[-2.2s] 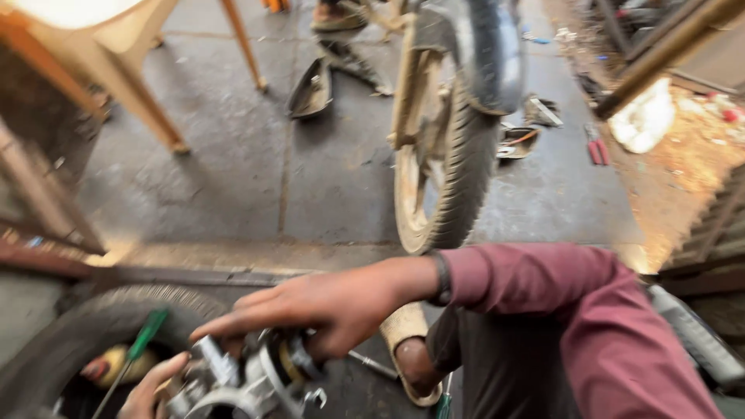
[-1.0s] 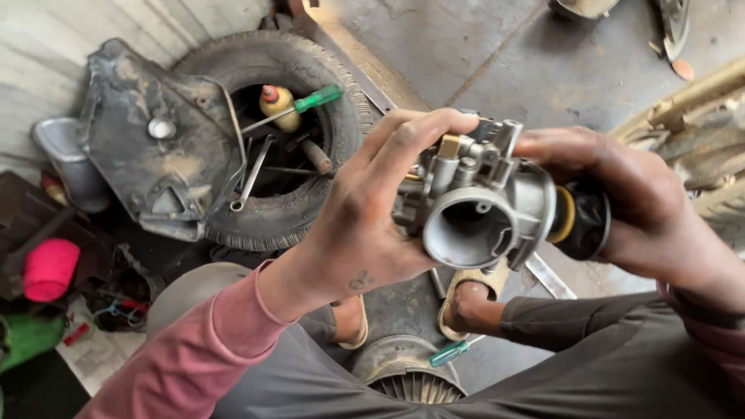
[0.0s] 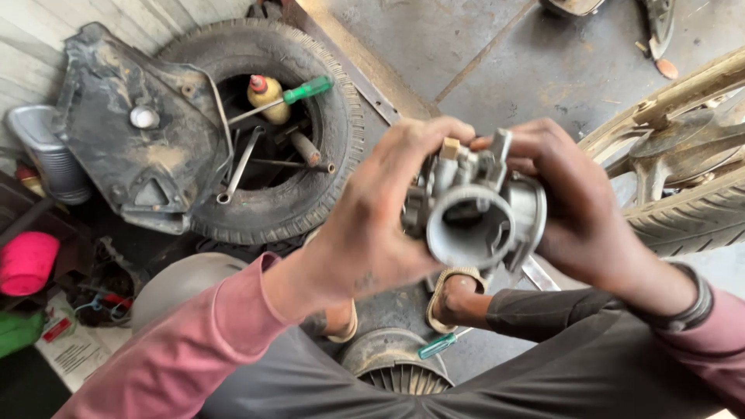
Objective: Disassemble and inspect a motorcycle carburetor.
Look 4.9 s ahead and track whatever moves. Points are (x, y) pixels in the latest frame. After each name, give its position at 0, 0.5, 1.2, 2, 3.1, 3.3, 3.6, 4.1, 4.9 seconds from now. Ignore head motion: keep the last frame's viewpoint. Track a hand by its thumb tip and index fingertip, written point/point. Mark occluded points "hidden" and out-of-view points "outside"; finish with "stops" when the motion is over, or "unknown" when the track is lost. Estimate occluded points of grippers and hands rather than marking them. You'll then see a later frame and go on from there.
silver carburetor body: (475, 207) (472, 219) (473, 217) (487, 221) (479, 217) (480, 216) (487, 211) (480, 218) (490, 217)
black rubber diaphragm slide with yellow ring: hidden hidden (540, 242) (564, 238) (565, 234) (565, 233) (567, 234) (570, 237) (558, 234)
left hand: (484, 249)/(460, 140) (474, 244)/(457, 149) (480, 241)/(457, 147) (491, 248)/(471, 144) (492, 240)/(464, 143) (493, 248)/(467, 151) (495, 242)/(475, 135) (493, 246)/(471, 143) (499, 247)/(476, 151)
right hand: (493, 211)/(492, 153) (509, 225)/(471, 154) (512, 215)/(483, 149) (520, 242)/(488, 175) (496, 221)/(506, 165) (553, 233)/(510, 171) (496, 216)/(512, 167) (534, 247)/(500, 179) (525, 210)/(506, 156)

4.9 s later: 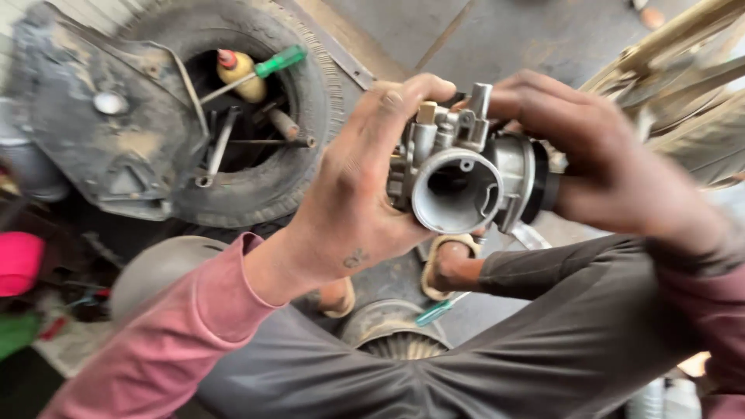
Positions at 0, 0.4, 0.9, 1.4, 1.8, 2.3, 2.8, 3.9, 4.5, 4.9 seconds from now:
silver carburetor body: (460, 169) (480, 159) (471, 160) (460, 165) (446, 190) (445, 187) (450, 196) (445, 218) (436, 211) (437, 221)
black rubber diaphragm slide with yellow ring: (539, 183) (545, 182) (553, 180) (533, 184) (520, 201) hidden hidden (536, 233) (502, 221) (513, 230)
left hand: (475, 202)/(437, 92) (489, 203)/(454, 77) (494, 209)/(454, 76) (473, 210)/(446, 85) (462, 243)/(437, 100) (472, 244)/(439, 101) (472, 250)/(443, 119) (458, 268)/(433, 128) (461, 269)/(427, 136) (454, 272)/(426, 145)
right hand: (504, 161)/(477, 100) (505, 168)/(489, 106) (560, 184)/(471, 118) (506, 193)/(458, 127) (518, 200)/(453, 117) (465, 191)/(448, 129) (484, 207)/(441, 143) (541, 225)/(456, 143) (488, 216)/(443, 144) (527, 236)/(433, 130)

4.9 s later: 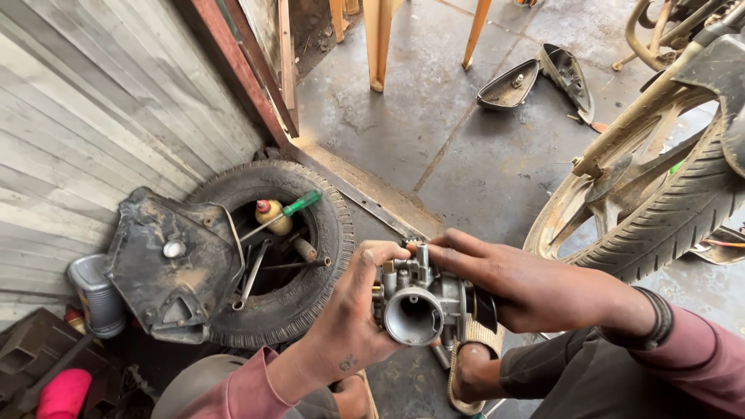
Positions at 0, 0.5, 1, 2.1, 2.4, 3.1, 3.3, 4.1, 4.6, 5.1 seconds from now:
silver carburetor body: (419, 303) (411, 293) (404, 284) (410, 288) (412, 299) (403, 301) (398, 294) (401, 293) (403, 301) (401, 302)
black rubber diaphragm slide with yellow ring: (483, 306) (469, 296) (457, 287) (478, 291) (480, 304) (490, 313) (480, 307) (494, 302) (487, 305) (480, 308)
left hand: (440, 344)/(402, 249) (435, 335)/(396, 243) (428, 328)/(393, 238) (443, 331)/(403, 241) (433, 341)/(400, 247) (428, 350)/(393, 253) (426, 339)/(387, 247) (425, 344)/(391, 244) (422, 350)/(393, 248) (420, 349)/(393, 249)
right hand: (498, 311)/(409, 239) (442, 294)/(415, 252) (436, 286)/(416, 244) (468, 302)/(401, 248) (460, 299)/(411, 252) (479, 315)/(413, 264) (457, 297)/(412, 250) (471, 308)/(430, 270) (471, 309)/(430, 270) (469, 310)/(428, 277)

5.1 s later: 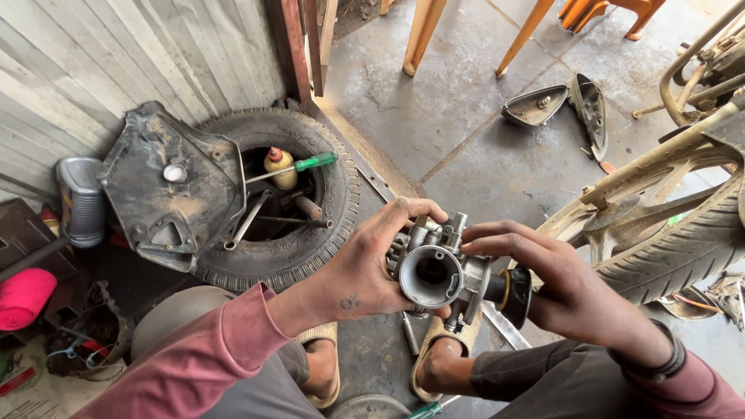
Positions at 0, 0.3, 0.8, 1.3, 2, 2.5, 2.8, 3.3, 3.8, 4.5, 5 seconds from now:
silver carburetor body: (439, 270) (435, 263) (439, 264) (431, 269) (424, 269) (425, 269) (435, 273) (439, 276) (455, 283) (458, 306) (430, 311)
black rubber diaphragm slide with yellow ring: (513, 293) (507, 288) (509, 280) (505, 290) (496, 305) (498, 303) (488, 295) (502, 296) (507, 299) (526, 332) (523, 339)
left hand: (448, 319)/(442, 217) (448, 316)/(437, 215) (452, 316)/(438, 217) (443, 319)/(437, 220) (432, 318)/(437, 220) (434, 319)/(434, 220) (446, 321)/(442, 218) (449, 319)/(443, 226) (454, 307)/(462, 233) (456, 330)/(461, 242) (442, 325)/(440, 246)
right hand: (498, 294)/(469, 253) (481, 277)/(463, 246) (489, 280)/(482, 247) (497, 288)/(486, 252) (494, 312)/(489, 287) (498, 308)/(496, 287) (486, 295)/(487, 272) (476, 299)/(484, 221) (469, 285)/(472, 219) (534, 322)/(458, 250) (534, 350)/(465, 266)

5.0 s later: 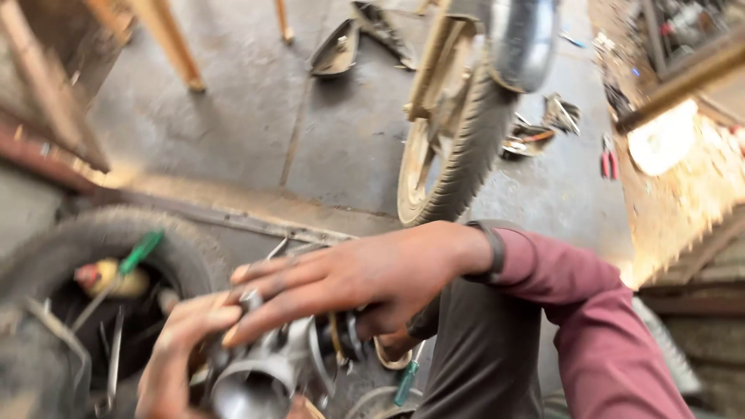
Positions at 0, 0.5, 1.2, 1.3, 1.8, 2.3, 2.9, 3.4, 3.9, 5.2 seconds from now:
silver carburetor body: (265, 372) (249, 371) (238, 370) (234, 372) (240, 368) (271, 383) (270, 378) (268, 374) (242, 363) (248, 319)
black rubber diaphragm slide with yellow ring: (345, 335) (340, 349) (311, 358) (307, 359) (334, 332) (348, 343) (332, 364) (341, 353) (330, 352) (291, 297)
left hand: (292, 369)/(231, 311) (209, 354)/(212, 330) (188, 352)/(192, 327) (186, 360)/(192, 330) (187, 359)/(204, 326) outside/(231, 378) (265, 359)/(238, 321) (240, 361)/(218, 335) (197, 397)/(195, 363) (286, 339)/(195, 286)
right hand: (370, 328)/(238, 327) (340, 341)/(243, 335) (311, 349)/(221, 341) (311, 342)/(221, 331) (335, 335)/(209, 301) (370, 342)/(259, 351) (336, 346)/(258, 355) (330, 330)/(252, 348) (315, 337)/(244, 337) (293, 291)/(280, 262)

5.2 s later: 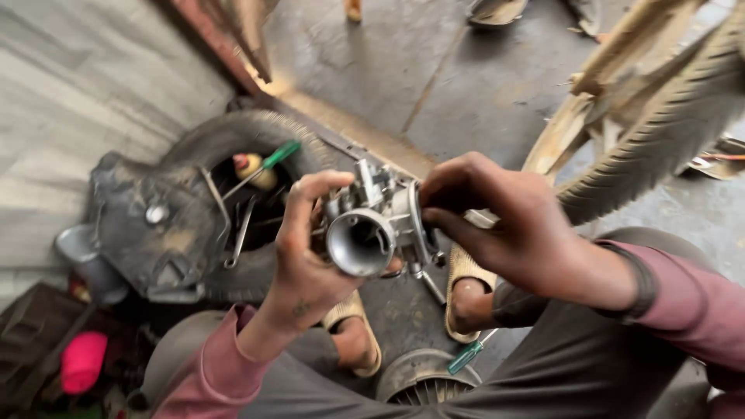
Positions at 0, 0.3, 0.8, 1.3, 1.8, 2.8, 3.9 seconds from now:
silver carburetor body: (375, 227) (356, 221) (351, 226) (353, 221) (356, 198) (351, 202) (355, 195)
black rubber diaphragm slide with yellow ring: (426, 223) (403, 220) (383, 219) (388, 214) (408, 194) (375, 186) (377, 172)
left hand: (398, 260)/(345, 177) (371, 258)/(329, 159) (330, 230)/(341, 152) (341, 227)/(342, 151) (369, 228)/(318, 144) (326, 207)/(326, 139) (323, 192)/(336, 146)
right hand: (428, 219)/(432, 185) (435, 223)/(429, 195) (429, 225)/(419, 207) (418, 251)/(394, 231) (419, 232)/(421, 218) (423, 225)/(404, 205) (406, 215)/(403, 202)

